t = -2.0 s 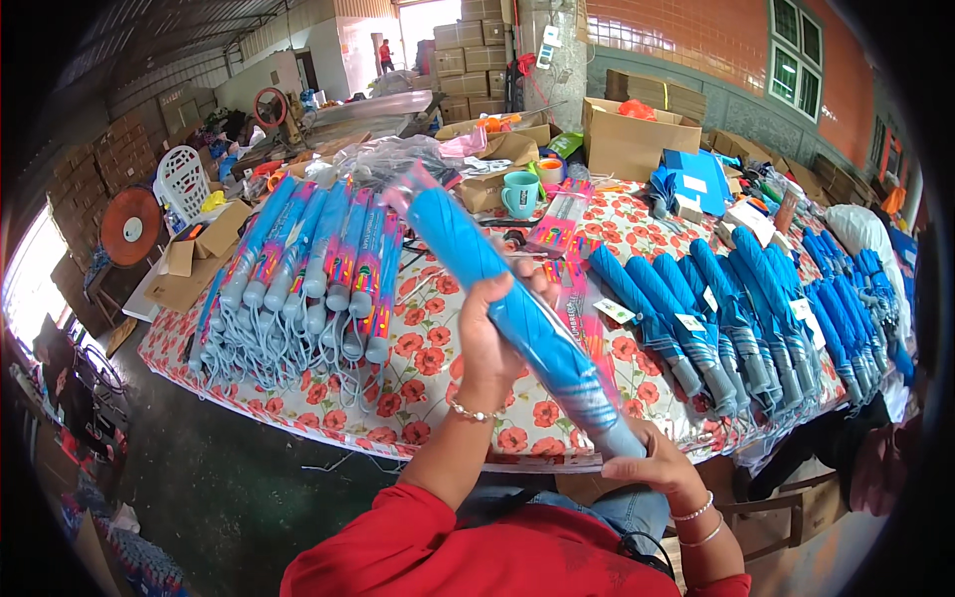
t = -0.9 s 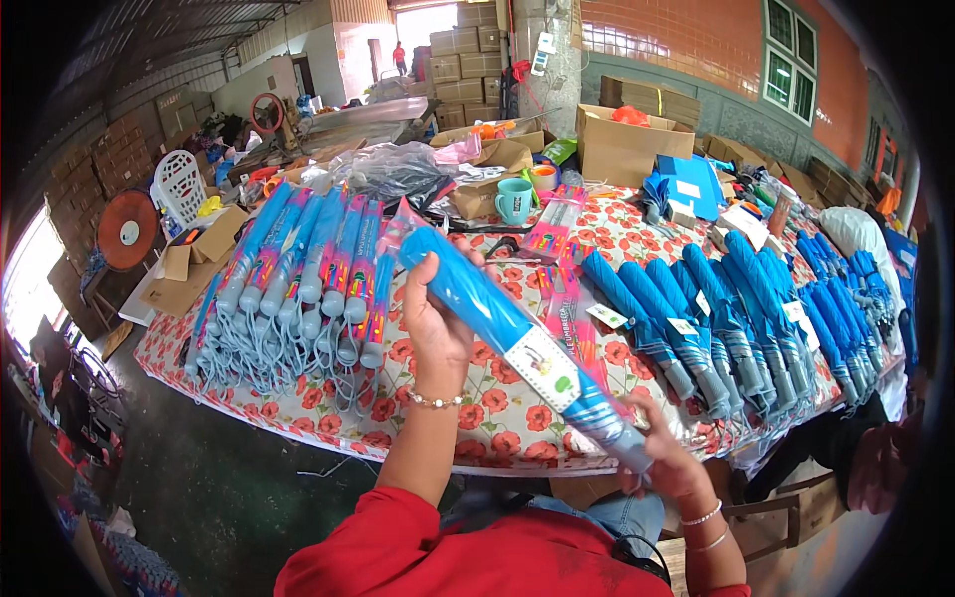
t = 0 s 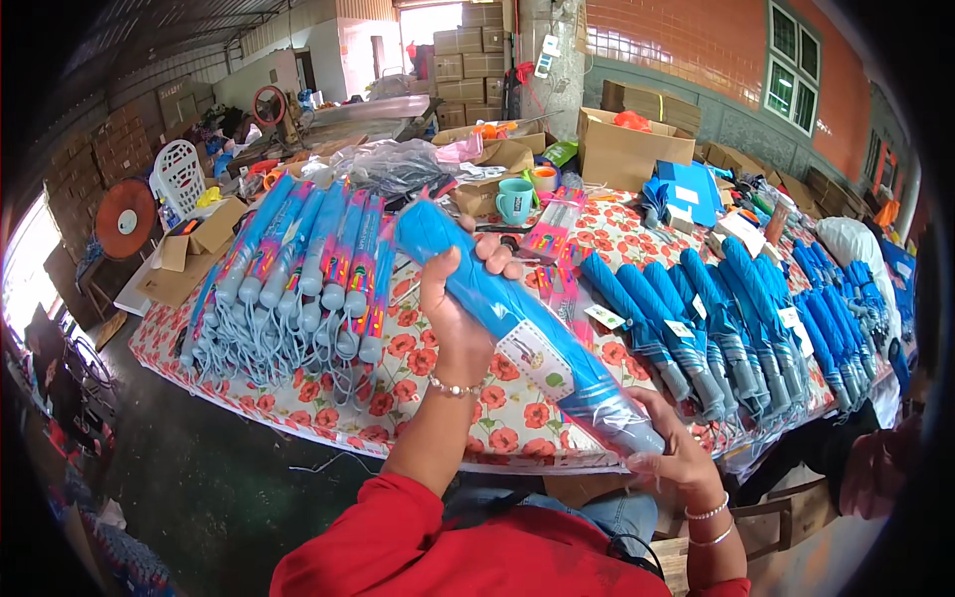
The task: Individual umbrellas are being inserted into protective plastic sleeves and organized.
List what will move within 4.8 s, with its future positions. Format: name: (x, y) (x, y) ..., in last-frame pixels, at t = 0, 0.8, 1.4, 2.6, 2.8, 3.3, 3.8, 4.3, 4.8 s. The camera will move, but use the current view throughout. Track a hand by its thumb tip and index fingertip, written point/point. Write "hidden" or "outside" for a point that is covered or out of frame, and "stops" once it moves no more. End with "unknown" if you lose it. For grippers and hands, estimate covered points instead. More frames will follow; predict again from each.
blue umbrella in plastic sleeve: (522, 331) (558, 276) (545, 245) (291, 239) (301, 240) stops
folded blue umbrella: (634, 322) (634, 322) (634, 322) (634, 322) (634, 322) (623, 323) (637, 358) (695, 350) (748, 384)
clear and pink plastic sleeve: (573, 306) (573, 306) (573, 306) (559, 334) (568, 345) (579, 367) stops
left hand: (447, 251)/(468, 224) (514, 164)/(526, 146) (561, 237)/(595, 235) (302, 264)/(274, 250) (309, 267)/(282, 240) (492, 314)/(496, 292) (576, 262)/(570, 272) (694, 258)/(687, 227) (777, 360)/(788, 333)
right hand: (635, 473)/(629, 392) (605, 408)/(619, 342) (601, 409)/(585, 375) (569, 407)/(560, 393) (594, 395)/(591, 366) (615, 353)/(627, 315) (657, 390)/(651, 345) (666, 381)/(684, 316) (717, 422)/(722, 405)

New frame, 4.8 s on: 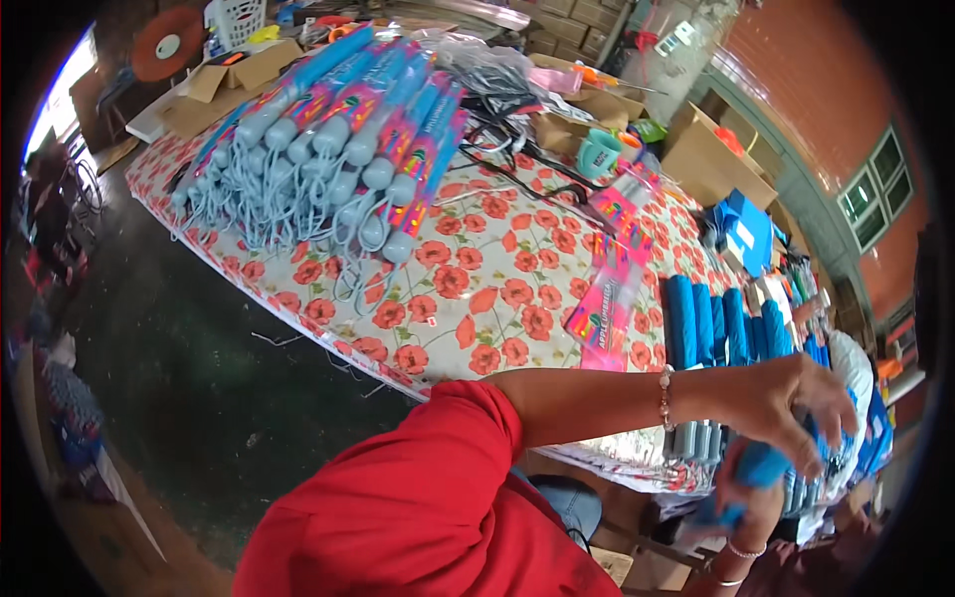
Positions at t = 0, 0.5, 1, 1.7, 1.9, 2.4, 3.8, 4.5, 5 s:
folded blue umbrella: (768, 460) (764, 471) (631, 483) (619, 466) (617, 462) (620, 456) (629, 443) (634, 464) (629, 479)
clear and pink plastic sleeve: (612, 310) (612, 310) (631, 350) (627, 321) (624, 311) (623, 308) (661, 330) (641, 354) (664, 359)
left hand: (814, 460)/(829, 441) (742, 414)/(745, 382) (586, 408)/(594, 384) (592, 387)/(599, 392) (594, 388)/(603, 380) (596, 387)/(593, 380) (625, 375)/(626, 370) (610, 404)/(615, 404) (635, 385)/(640, 381)
right hand: (724, 477)/(729, 461) (745, 474)/(768, 456) (604, 483)/(608, 464) (592, 464)/(616, 401) (589, 461)/(608, 401) (589, 449)/(617, 387) (607, 434)/(630, 411) (616, 447)/(630, 428) (609, 451)/(628, 436)

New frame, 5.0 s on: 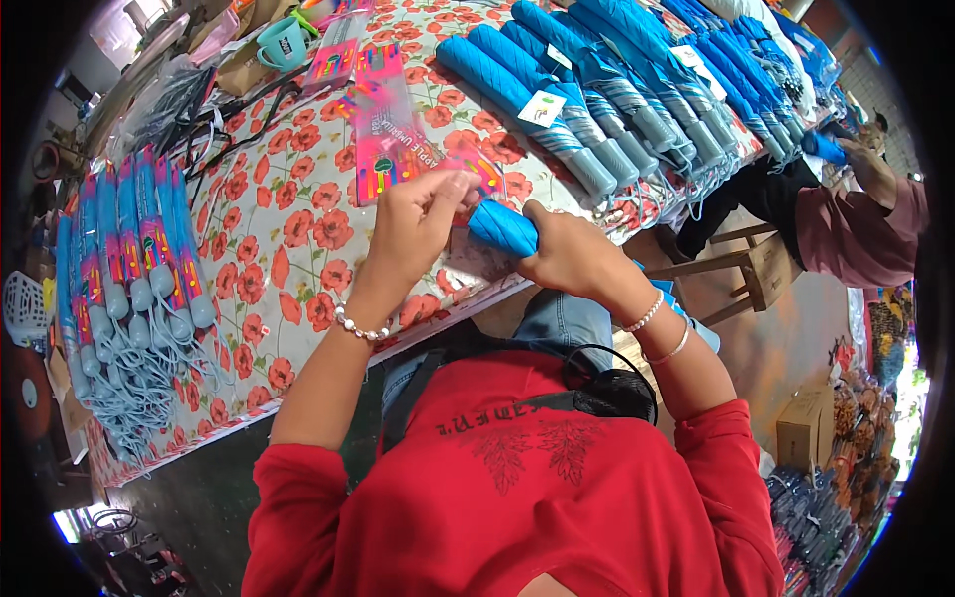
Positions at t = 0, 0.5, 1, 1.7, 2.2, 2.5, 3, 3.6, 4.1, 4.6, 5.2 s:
folded blue umbrella: (575, 269) (550, 239) (556, 244) (568, 222) (515, 238) (367, 176) (363, 177) (402, 247) (411, 298) (417, 298) (422, 262)
clear and pink plastic sleeve: (425, 152) (442, 132) (429, 152) (515, 117) (520, 117) (251, 61) (153, 146) (189, 143) (272, 179) (299, 195) (340, 171)
left hand: (468, 187)/(476, 176) (458, 166)/(445, 142) (474, 189)/(478, 167) (522, 175)/(523, 132) (443, 126)/(437, 103) (190, 148)/(240, 124) (307, 140)/(330, 112) (156, 143)/(178, 78) (271, 169)/(286, 142) (296, 176)/(309, 155) (350, 187)/(380, 159)
right hand: (525, 261)/(534, 227) (512, 238)/(517, 192) (504, 243)/(491, 227) (526, 216)/(506, 214) (509, 246)/(476, 169) (554, 250)/(549, 214) (535, 262)/(535, 228) (494, 179)/(450, 215) (449, 309)/(404, 270) (452, 319)/(457, 294) (440, 274)/(445, 230)

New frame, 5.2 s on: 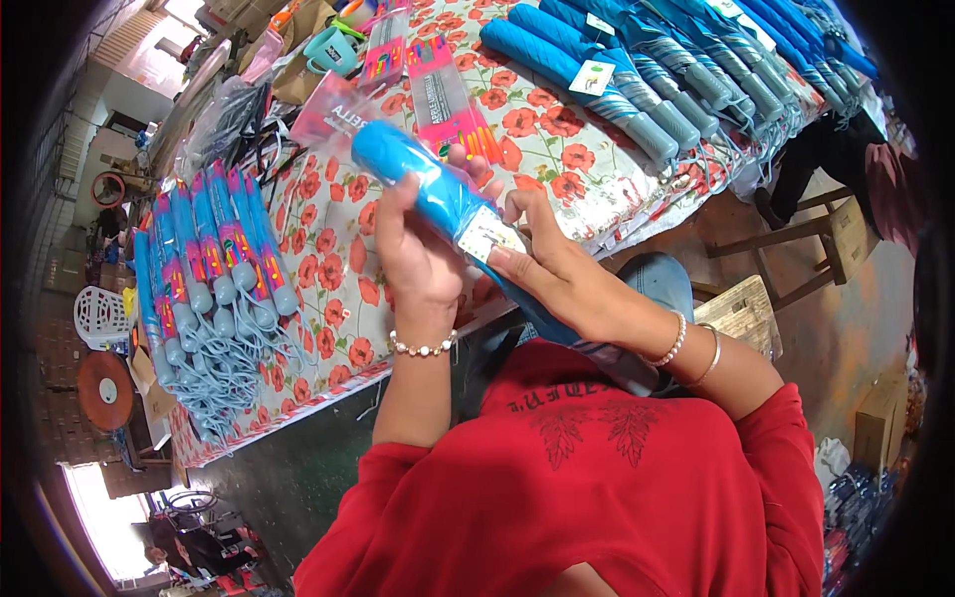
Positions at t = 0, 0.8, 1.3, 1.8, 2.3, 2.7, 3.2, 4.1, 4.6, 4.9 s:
folded blue umbrella: (485, 239) (466, 212) (333, 126) (340, 155) (375, 122) (380, 132) (327, 116) (262, 190) (322, 123) (253, 192)
clear and pink plastic sleeve: (395, 161) (380, 138) (248, 81) (245, 127) (324, 107) (363, 123) (322, 114) (257, 187) (316, 116) (251, 187)
left hand: (406, 174)/(435, 145) (506, 180)/(476, 161) (363, 124)/(352, 67) (244, 117)/(268, 70) (458, 100)/(438, 84) (266, 120)/(313, 71) (262, 95)/(290, 77) (227, 170)/(259, 163) (398, 161)/(408, 147) (295, 201)/(304, 204)
right hand: (501, 249)/(507, 206) (500, 232)/(511, 192) (535, 296)/(518, 276) (559, 268)/(563, 208) (557, 238)/(566, 199) (570, 260)/(565, 217) (522, 207)/(525, 109) (389, 251)/(387, 215) (401, 203)/(408, 190) (458, 250)/(429, 217)

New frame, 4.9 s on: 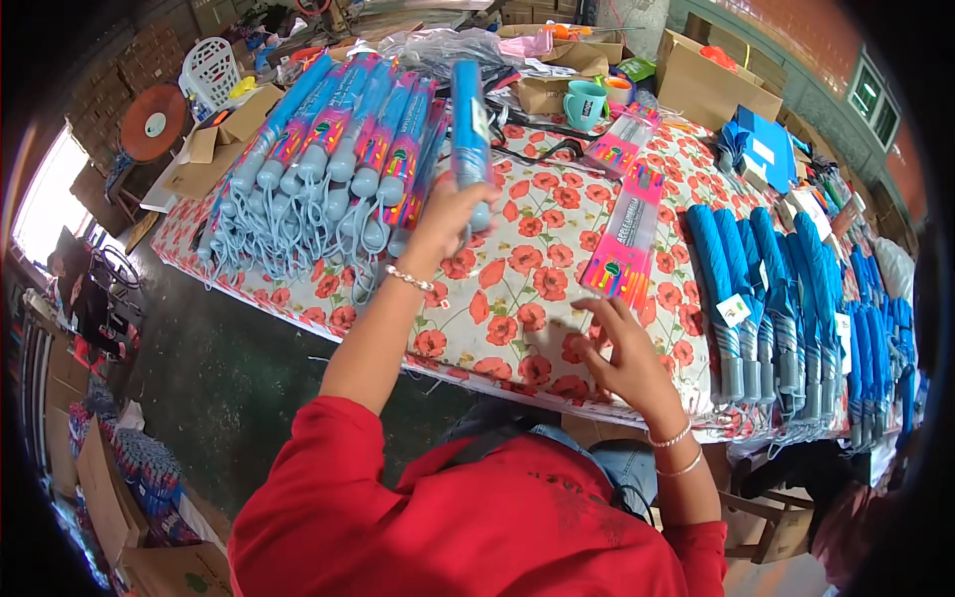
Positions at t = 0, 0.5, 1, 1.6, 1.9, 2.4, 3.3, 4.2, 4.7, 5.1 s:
clear and pink plastic sleeve: (472, 140) (470, 153) (473, 153) (467, 160) stops
folded blue umbrella: (721, 298) (721, 298) (721, 298) (705, 296) (665, 309) (796, 382) (797, 348) (784, 397) (721, 431) (684, 434)
left hand: (496, 190)/(494, 196) (487, 191)/(476, 199) (481, 221)/(454, 170) (622, 282)/(623, 261) (641, 187)/(642, 195) (830, 413)/(862, 367) (843, 277)/(848, 287) (834, 298)/(842, 288) (614, 284)/(608, 276) (634, 297)/(633, 279)
right hand: (579, 345)/(582, 306) (596, 378)/(586, 354) (605, 388)/(601, 358) (698, 364)/(716, 313) (691, 427)/(736, 358) (726, 434)/(750, 362) (761, 353)/(769, 334) (756, 368)/(767, 347) (693, 434)/(707, 403) (659, 436)/(671, 400)

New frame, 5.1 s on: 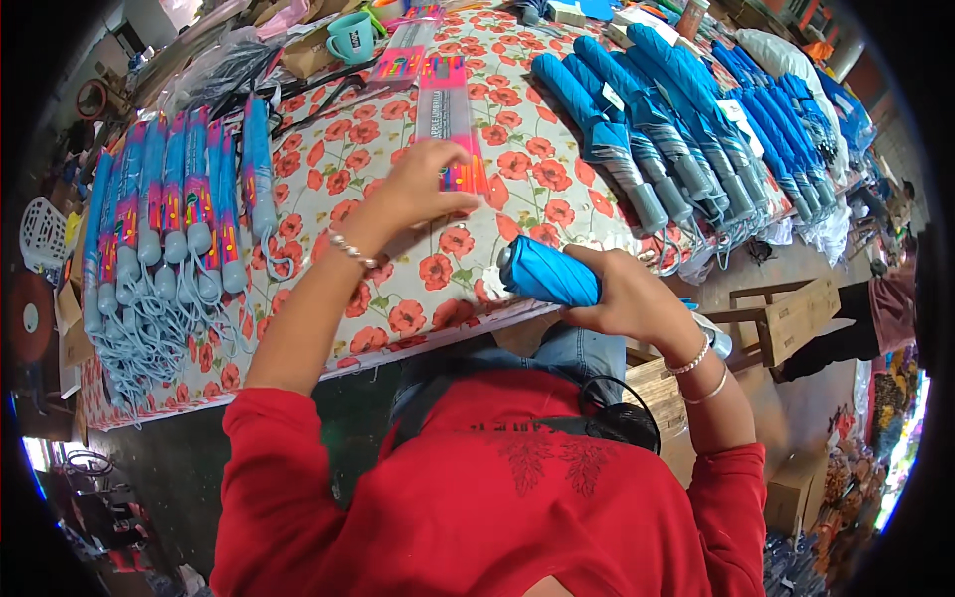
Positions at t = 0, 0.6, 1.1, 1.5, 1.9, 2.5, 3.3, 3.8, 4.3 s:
folded blue umbrella: (604, 296) (575, 271) (590, 255) (586, 250) (580, 255) (582, 234) (589, 244) (611, 270) (596, 252)
clear and pink plastic sleeve: (446, 127) (477, 131) (475, 132) (474, 130) (476, 135) (477, 134) (471, 129) (479, 136) (476, 137)
left hand: (472, 188)/(463, 170) (499, 177)/(497, 172) (487, 199)/(489, 177) (477, 196)/(484, 177) (484, 197)/(488, 193) (487, 194)/(482, 188) (487, 193)/(496, 181) (505, 194)/(502, 197) (511, 178)/(474, 177)
right hand: (576, 314)/(568, 270) (529, 288)/(513, 212) (528, 267)/(515, 204) (543, 264)/(527, 198) (523, 277)/(493, 198) (530, 244)/(530, 193) (548, 246)/(555, 206) (554, 254)/(566, 219) (552, 244)/(567, 205)

